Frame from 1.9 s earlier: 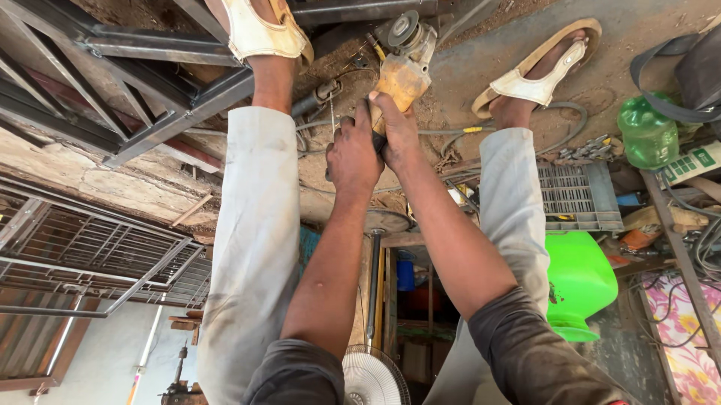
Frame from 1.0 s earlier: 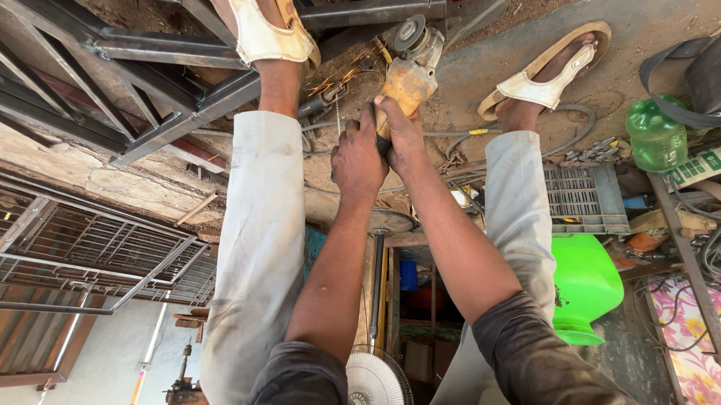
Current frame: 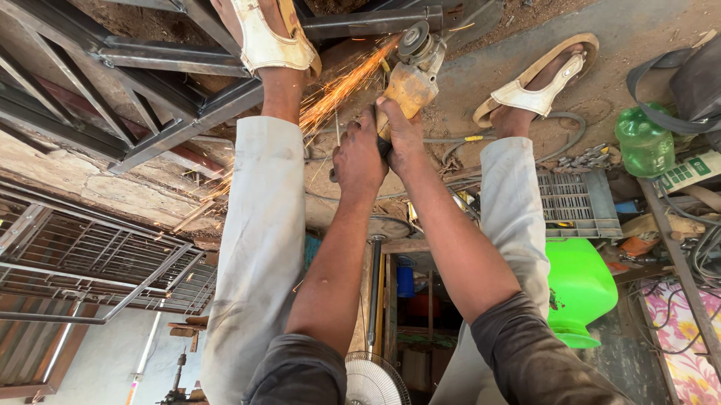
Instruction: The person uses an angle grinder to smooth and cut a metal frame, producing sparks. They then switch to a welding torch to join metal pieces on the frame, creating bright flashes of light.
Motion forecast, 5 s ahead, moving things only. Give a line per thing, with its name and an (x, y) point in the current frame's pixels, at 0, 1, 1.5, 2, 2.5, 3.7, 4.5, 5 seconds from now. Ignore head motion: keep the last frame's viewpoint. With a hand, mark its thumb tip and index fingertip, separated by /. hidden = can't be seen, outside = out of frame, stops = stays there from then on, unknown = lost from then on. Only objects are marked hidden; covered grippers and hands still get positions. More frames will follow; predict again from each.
yellow angle grinder: (409, 88) (410, 88) (407, 89) (405, 93) (405, 91) (401, 89) (398, 89) (398, 98)
left hand: (380, 153)/(366, 113) (374, 153)/(367, 114) (369, 151)/(365, 117) (371, 153)/(363, 112) (369, 151)/(363, 115) (360, 144)/(360, 110) (360, 141)/(356, 111) (367, 155)/(358, 120)
right hand: (382, 101)/(388, 94) (384, 99)/(392, 93) (380, 100)/(386, 95) (378, 101)/(384, 93) (379, 99)/(385, 92) (377, 95)/(378, 94) (373, 93)/(372, 93) (376, 105)/(374, 104)

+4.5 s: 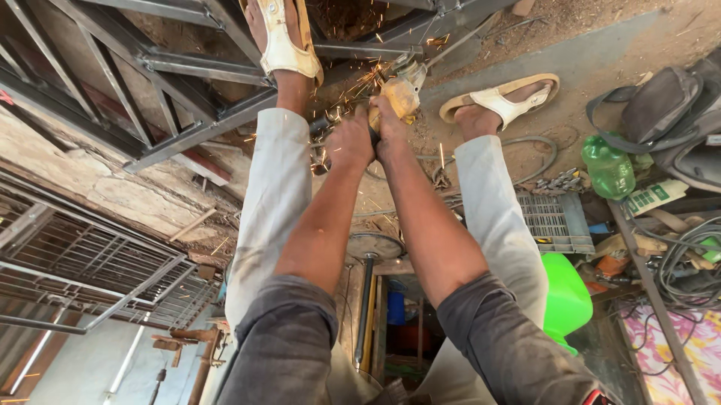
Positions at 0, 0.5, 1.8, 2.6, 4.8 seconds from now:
yellow angle grinder: (397, 98) (396, 104) (392, 110) (443, 135) (658, 94)
short square steel tube: (360, 51) (360, 51) (360, 51) (360, 51) (351, 111)
left hand: (363, 140)/(361, 114) (368, 152)/(363, 121) (368, 160)/(360, 125) (438, 202)/(407, 153) (392, 66)/(379, 61)
right hand: (376, 101)/(374, 102) (378, 109)/(376, 110) (373, 115)/(375, 117) (429, 143)/(429, 137) (630, 117)/(653, 87)

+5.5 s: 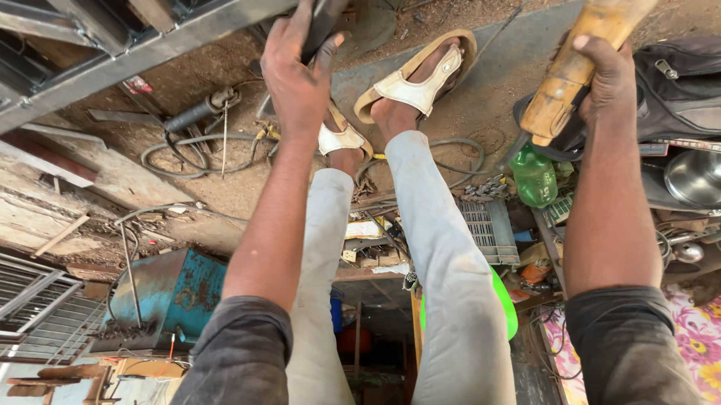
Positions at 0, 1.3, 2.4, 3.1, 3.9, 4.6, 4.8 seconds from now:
yellow angle grinder: (586, 56) (571, 65) (425, 114) stops
short square steel tube: (315, 28) (391, 70) (204, 283) (241, 300) (186, 319) (145, 312) (128, 309)
welding electrode holder with rod: (205, 109) (205, 109) (205, 109) (201, 129) (196, 159) (172, 244) (102, 209)
left hand: (340, 41)/outside (392, 93)/(377, 61) (231, 289)/(225, 291) (260, 307)/(259, 313) (201, 329)/(209, 326) (133, 323)/(152, 313) (126, 319)/(150, 308)
right hand: (583, 47)/(590, 24) (578, 55)/(595, 43) (355, 213)/(359, 191) (197, 148)/(205, 155) (188, 154)/(194, 152) (206, 283)/(205, 245) (199, 277)/(186, 221)

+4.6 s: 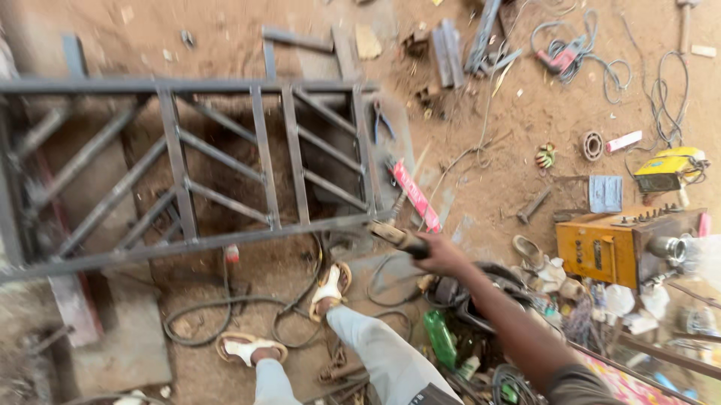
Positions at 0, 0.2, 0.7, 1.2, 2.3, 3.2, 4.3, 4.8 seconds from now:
short square steel tube: (188, 389) (192, 371) (200, 331) (175, 311) hidden (223, 76) hidden hidden
welding electrode holder with rod: (403, 240) (456, 197) (386, 166) (367, 93) (306, 42) (265, 28) (306, 48) (305, 60)
left hand: (240, 358)/(235, 364) (253, 342)/(251, 349) (214, 322)/(219, 332) (181, 306)/(190, 311) unknown
right hand: (412, 261)/(410, 246) (458, 228)/(458, 211) (394, 180)/(390, 159) (352, 124)/(355, 109) (300, 57)/(297, 45) (246, 47)/(249, 26) (287, 67)/(293, 45) (291, 87)/(290, 61)

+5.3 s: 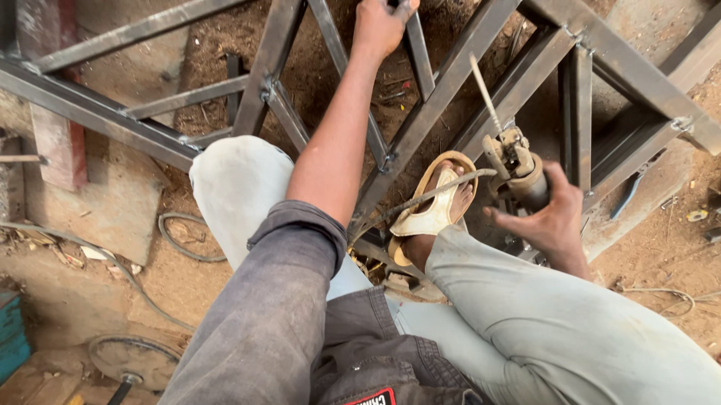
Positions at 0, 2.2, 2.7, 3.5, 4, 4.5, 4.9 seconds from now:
short square steel tube: (415, 39) hidden hidden (406, 25) (405, 8) (399, 4) (397, 3)
welding electrode holder with rod: (520, 171) (502, 176) (497, 175) (493, 34) (467, 26) (453, 12) (446, 10)
right hand: (489, 209)/(523, 167) (470, 207)/(500, 171) (469, 207)/(499, 171) (455, 85)/(497, 35) (436, 83)/(471, 24) (424, 72)/(454, 7) (420, 68)/(447, 8)

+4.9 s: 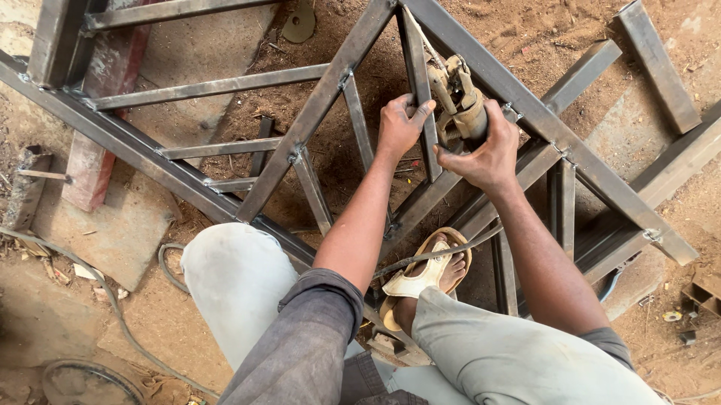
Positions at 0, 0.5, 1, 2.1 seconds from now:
short square steel tube: (419, 96) (419, 99) (426, 120) (422, 108)
left hand: (432, 103)/(425, 106) (433, 106)/(425, 109) (432, 112)/(421, 113) (432, 106)/(412, 99)
right hand: (439, 145)/(464, 104) (437, 145)/(463, 105) (437, 153)/(466, 121) (432, 149)/(462, 119)

